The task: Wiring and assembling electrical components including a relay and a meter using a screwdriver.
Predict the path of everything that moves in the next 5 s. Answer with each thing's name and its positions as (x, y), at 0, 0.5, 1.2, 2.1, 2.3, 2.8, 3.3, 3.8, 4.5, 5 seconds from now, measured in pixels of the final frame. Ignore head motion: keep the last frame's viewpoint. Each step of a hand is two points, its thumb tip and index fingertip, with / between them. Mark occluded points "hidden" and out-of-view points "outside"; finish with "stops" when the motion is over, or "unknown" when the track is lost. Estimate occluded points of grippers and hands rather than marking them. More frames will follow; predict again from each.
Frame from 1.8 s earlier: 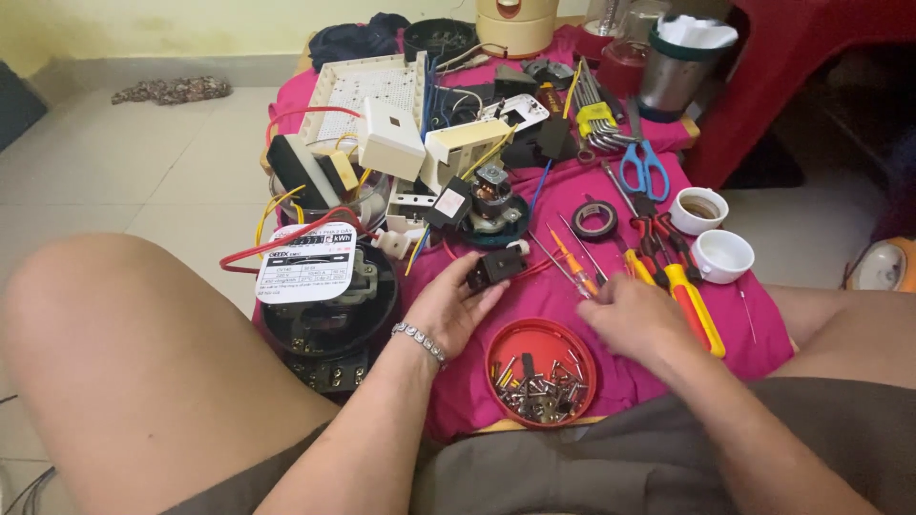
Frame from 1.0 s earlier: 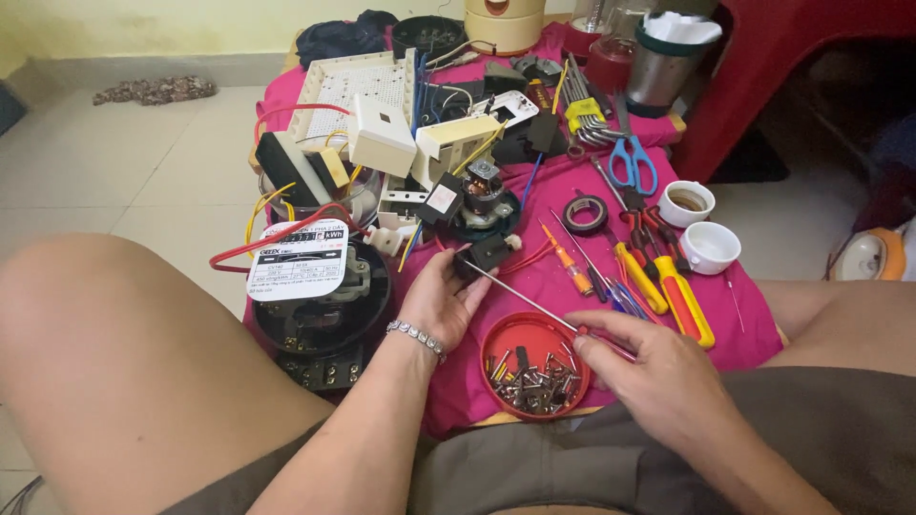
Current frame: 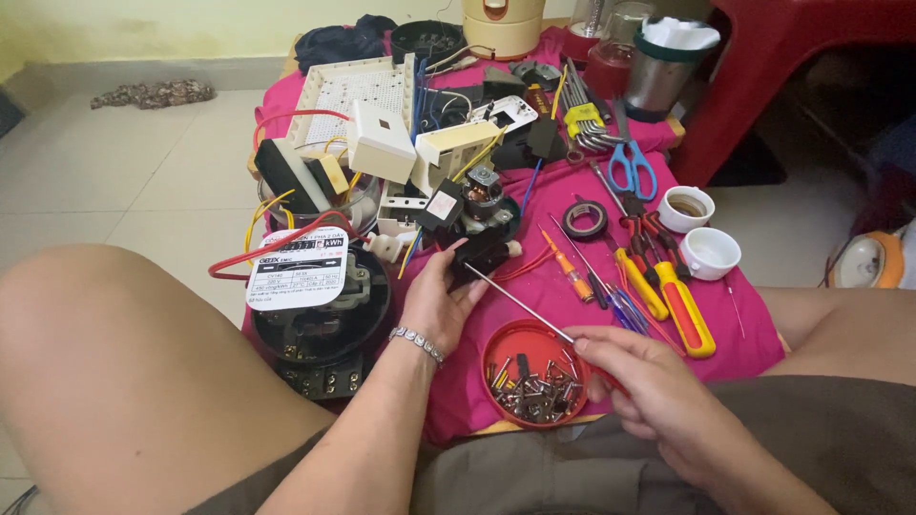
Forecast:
black relay with red wires: (482, 256) (485, 248) (491, 249) (499, 248) (503, 252) (506, 254) (514, 260) (512, 260) (488, 252) (501, 256)
long red-handled screwdriver: (567, 339) (563, 348) (561, 347) (566, 361) (565, 365) (570, 362) (567, 366) (574, 359) (570, 360) (570, 367)
left hand: (448, 255)/(466, 242) (459, 253)/(469, 235) (464, 256)/(475, 237) (472, 254)/(483, 237) (476, 255)/(487, 240) (482, 258)/(492, 240) (490, 262)/(502, 246) (486, 259)/(498, 249) (454, 254)/(471, 249) (473, 254)/(487, 237)
right hand: (588, 344)/(560, 340) (593, 351)/(551, 342) (581, 353)/(553, 340) (567, 375)/(551, 377) (574, 360)/(550, 374) (568, 359)/(552, 375) (573, 364)/(554, 373) (573, 365)/(562, 356) (575, 368)/(557, 355) (570, 362)/(549, 370)

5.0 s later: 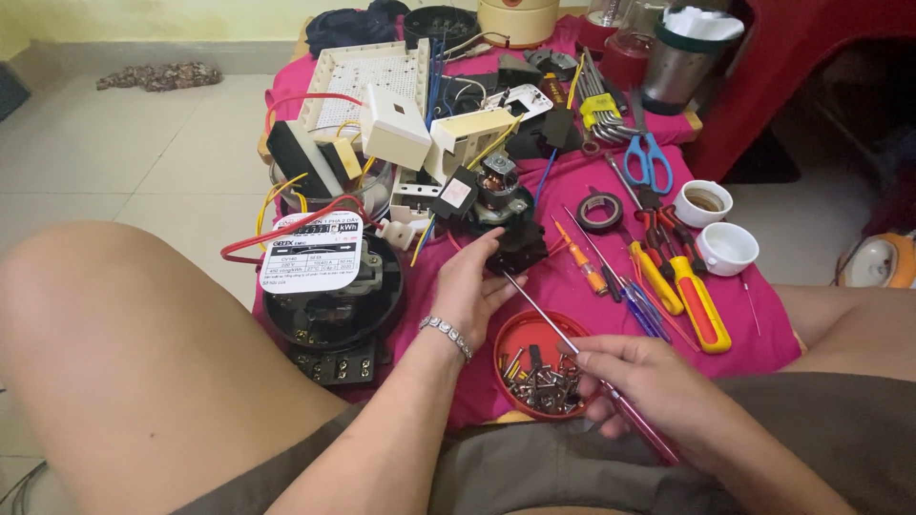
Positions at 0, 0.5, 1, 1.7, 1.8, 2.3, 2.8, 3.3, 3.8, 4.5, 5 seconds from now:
black relay with red wires: (518, 248) (511, 239) (511, 236) (508, 235) (507, 237) (518, 240) (527, 241) (534, 249) (538, 250) (537, 256) (532, 249)
left hand: (490, 245)/(503, 228) (482, 239)/(495, 218) (484, 244)/(497, 222) (483, 243)/(492, 221) (481, 242)/(491, 221) (495, 247)/(504, 226) (501, 247)/(511, 227) (506, 252)/(517, 231) (512, 253)/(522, 233) (513, 259)/(523, 238) (508, 252)/(517, 233)
right hand: (587, 357)/(564, 364) (604, 368)/(561, 326) (594, 358)/(554, 326) (610, 350)/(584, 329) (598, 355)/(578, 333) (589, 372)/(579, 378) (579, 366)/(581, 369) (585, 349)/(565, 368) (578, 349)/(573, 357) (581, 344)/(566, 364) (579, 338)/(576, 350)

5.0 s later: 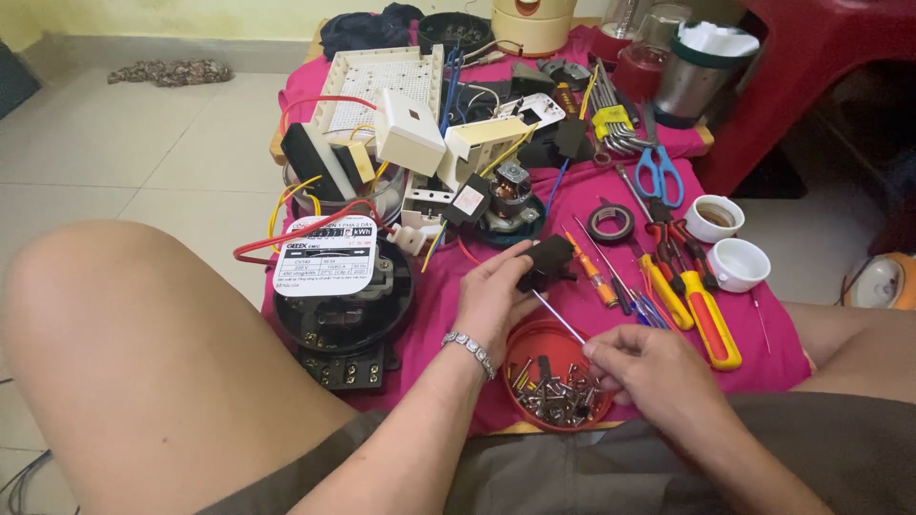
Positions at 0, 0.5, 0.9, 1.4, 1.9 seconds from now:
black relay with red wires: (547, 260) (516, 252) (535, 251) (537, 251) (541, 259)
left hand: (523, 263)/(531, 243) (484, 249)/(501, 247) (509, 242)/(517, 233) (515, 248)/(520, 233) (515, 259)/(527, 239)
right hand: (593, 352)/(589, 364) (584, 347)/(576, 340) (580, 342)/(574, 333) (584, 339)/(574, 333) (588, 347)/(586, 340)

